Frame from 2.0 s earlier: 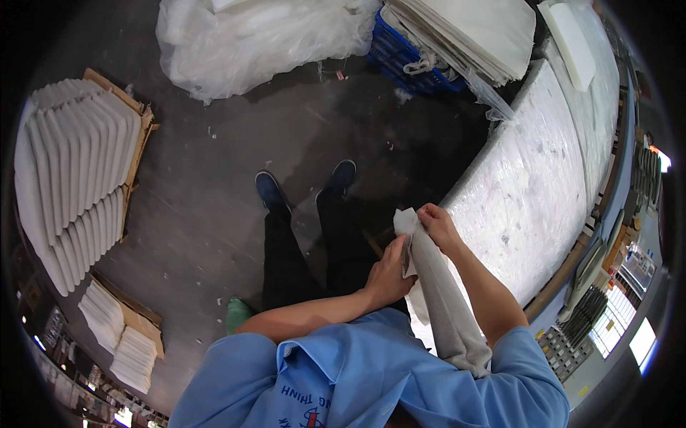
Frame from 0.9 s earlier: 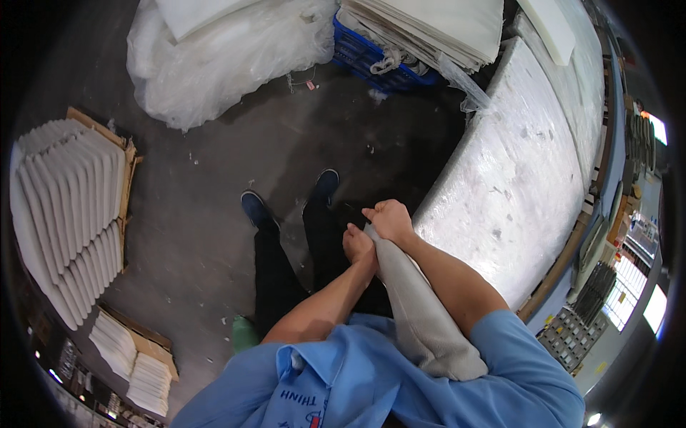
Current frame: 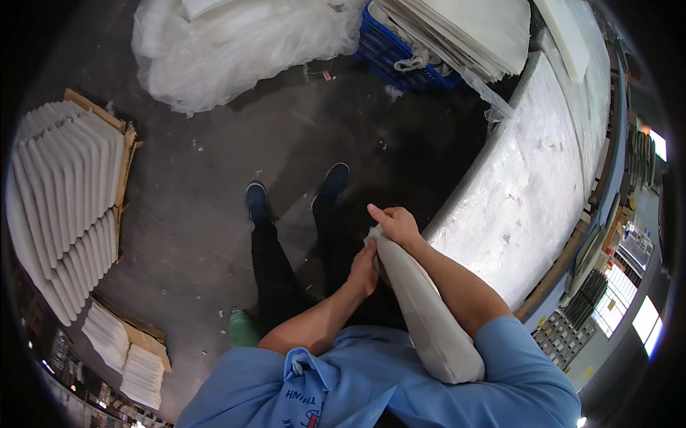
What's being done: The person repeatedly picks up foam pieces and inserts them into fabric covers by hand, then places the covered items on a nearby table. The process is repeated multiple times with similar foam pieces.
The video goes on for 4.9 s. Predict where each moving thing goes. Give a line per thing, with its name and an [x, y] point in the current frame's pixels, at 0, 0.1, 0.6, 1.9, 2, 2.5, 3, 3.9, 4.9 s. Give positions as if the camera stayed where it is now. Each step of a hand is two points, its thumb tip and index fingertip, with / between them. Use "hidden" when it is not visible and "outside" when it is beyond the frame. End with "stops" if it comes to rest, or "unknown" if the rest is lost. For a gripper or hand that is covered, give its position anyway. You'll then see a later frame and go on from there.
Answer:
foam cushion in beige fabric cover: [423, 308] [419, 307] [422, 312] [388, 324] [388, 328] [367, 330] [347, 318] [352, 318] [402, 346]
left hand: [375, 236]/[387, 237] [373, 237]/[382, 240] [362, 229]/[369, 236] [391, 223]/[390, 228] [393, 231]/[391, 227] [402, 239]/[393, 232] [388, 220]/[373, 211] [388, 211]/[385, 188] [388, 282]/[388, 249]
right hand: [374, 205]/[386, 218] [372, 207]/[386, 223] [375, 208]/[391, 221] [373, 197]/[377, 209] [391, 196]/[386, 208] [427, 275]/[422, 276] [420, 258]/[416, 259] [433, 281]/[436, 276] [412, 405]/[399, 379]

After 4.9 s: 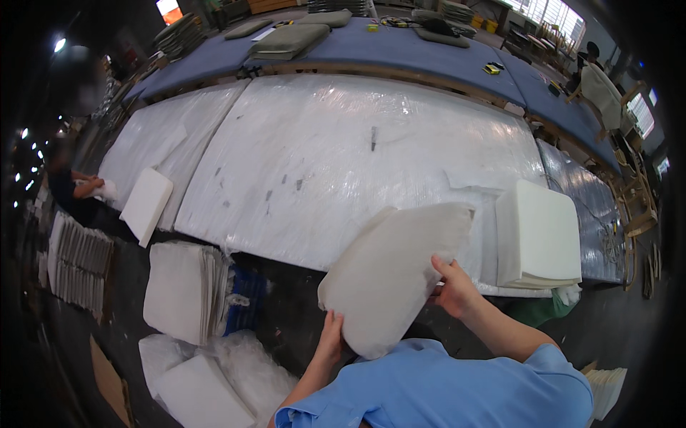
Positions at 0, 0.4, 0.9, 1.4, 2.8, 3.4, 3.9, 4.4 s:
foam cushion in beige fabric cover: [391, 276] [389, 281] [387, 217] [370, 251] [387, 282] [384, 266] [387, 250] [380, 246]
left hand: [341, 312]/[334, 306] [325, 343]/[330, 335] [270, 341]/[280, 329] [303, 266]/[310, 259] [330, 245]/[329, 247] [309, 263]/[324, 266] [325, 298]/[343, 289] [362, 293]/[353, 299]
right hand: [434, 255]/[434, 255] [431, 255]/[437, 247] [420, 220]/[409, 182] [384, 288]/[355, 269] [372, 222]/[377, 222] [415, 207]/[418, 201] [407, 191]/[414, 192] [341, 276]/[331, 284]

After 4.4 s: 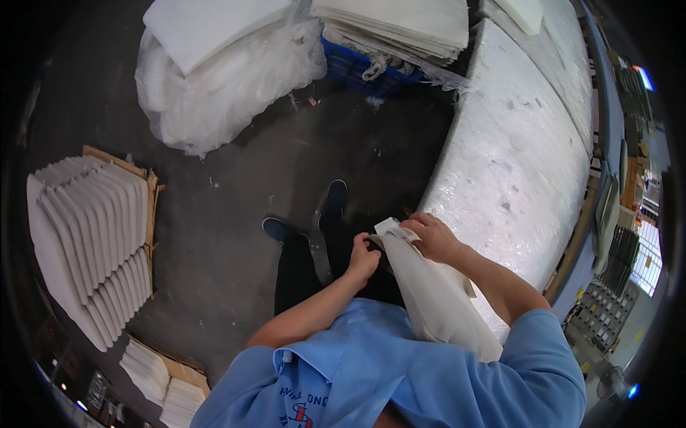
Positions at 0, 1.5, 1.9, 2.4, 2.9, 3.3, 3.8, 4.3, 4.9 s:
foam cushion in beige fabric cover: [437, 297] [410, 309] [405, 302] [405, 308] [398, 302] [393, 315] [395, 312] [390, 308] [401, 309]
left hand: [378, 252]/[368, 234] [363, 216]/[378, 223] [369, 226]/[393, 232] [377, 224]/[389, 230] [379, 217]/[389, 225] [378, 223]/[384, 231] [381, 223]/[385, 232] [369, 220]/[370, 229] [400, 236]/[408, 249]
right hand: [411, 241]/[404, 225] [378, 213]/[383, 215] [380, 213]/[380, 212] [383, 211]/[384, 213] [382, 209]/[382, 208] [377, 220]/[377, 217] [381, 217]/[381, 213] [384, 210]/[383, 210] [375, 190]/[381, 192]

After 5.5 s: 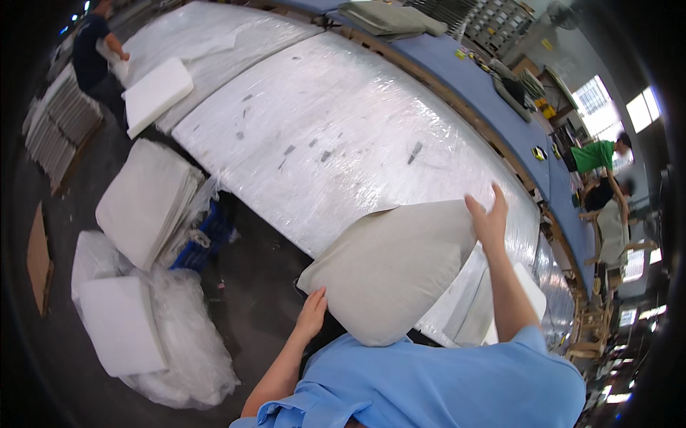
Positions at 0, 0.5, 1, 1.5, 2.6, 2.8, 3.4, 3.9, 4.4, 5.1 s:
foam cushion in beige fabric cover: [391, 267] [404, 274] [352, 283] [346, 276] [382, 266] [388, 275] [380, 302] [378, 282] [386, 269] [407, 258]
left hand: [326, 297]/[325, 285] [325, 343]/[322, 329] [334, 333]/[302, 298] [354, 314]/[321, 279] [312, 287]/[316, 280] [306, 290]/[317, 285] [295, 295]/[301, 294] [305, 295]/[301, 291] [300, 222]/[315, 223] [336, 181]/[339, 195]
right hand: [467, 198]/[493, 182] [457, 262]/[470, 242] [408, 272]/[378, 247] [361, 248]/[334, 243] [303, 287]/[307, 276] [302, 286]/[303, 279] [286, 287]/[294, 285] [372, 234]/[368, 223] [466, 258]/[450, 272] [474, 284]/[459, 278]

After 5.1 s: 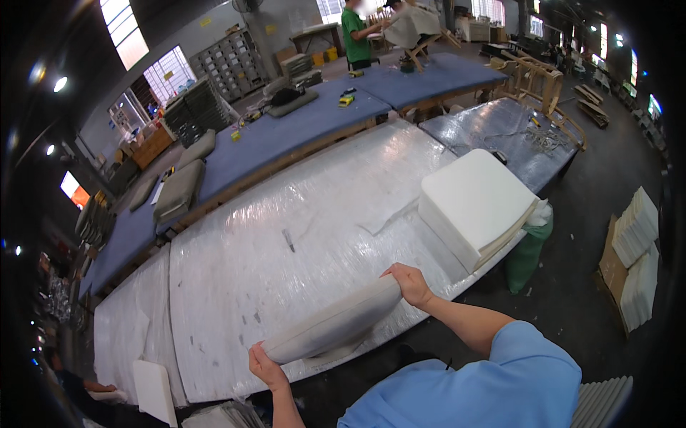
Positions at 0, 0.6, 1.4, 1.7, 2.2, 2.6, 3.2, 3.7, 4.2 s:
foam cushion in beige fabric cover: [334, 323] [333, 325] [359, 369] [361, 368] [370, 369] [369, 365] [374, 370] [365, 365] [366, 367]
left hand: [254, 345]/[267, 345] [239, 346]/[259, 347] [318, 340]/[311, 335] [332, 328]/[329, 328] [332, 319]/[331, 326] [334, 316]/[333, 325] [323, 334]/[321, 338] [316, 331]/[313, 337] [306, 338]/[306, 345]
right hand: [393, 267]/[383, 277] [389, 269]/[380, 286] [354, 313]/[352, 310] [348, 307]/[350, 305] [347, 303]/[355, 308] [346, 304]/[354, 312] [368, 303]/[374, 302] [360, 294]/[368, 299] [370, 298]/[377, 299]

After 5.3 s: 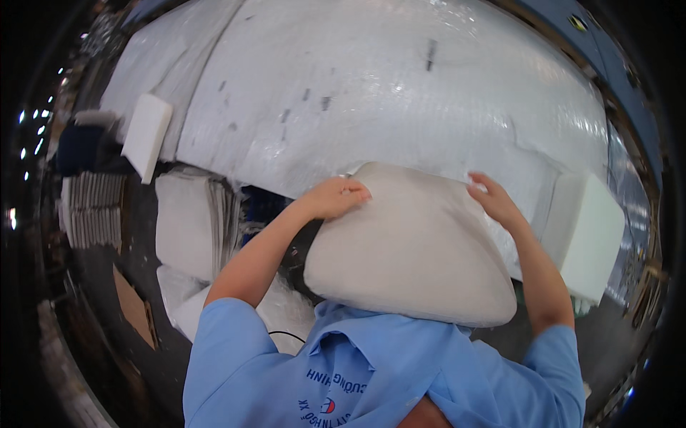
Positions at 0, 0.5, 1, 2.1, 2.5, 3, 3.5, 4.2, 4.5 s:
foam cushion in beige fabric cover: [409, 244] [401, 241] [407, 240] [478, 232] [503, 243] [490, 249] [431, 222] [523, 248] [514, 237]
left hand: [362, 198]/[363, 202] [328, 203]/[349, 226] [349, 173]/[362, 190] [501, 267]/[536, 234] [493, 258]/[511, 229] [487, 265]/[482, 235] [462, 206]/[448, 209] [491, 275]/[512, 232] [489, 265]/[510, 239]
right hand: [468, 185]/[469, 175] [455, 247]/[443, 228] [428, 203]/[426, 197] [545, 236]/[523, 221] [526, 245]/[518, 233] [515, 276]/[491, 249] [486, 224]/[470, 214] [525, 257]/[529, 248] [525, 233]/[515, 239]

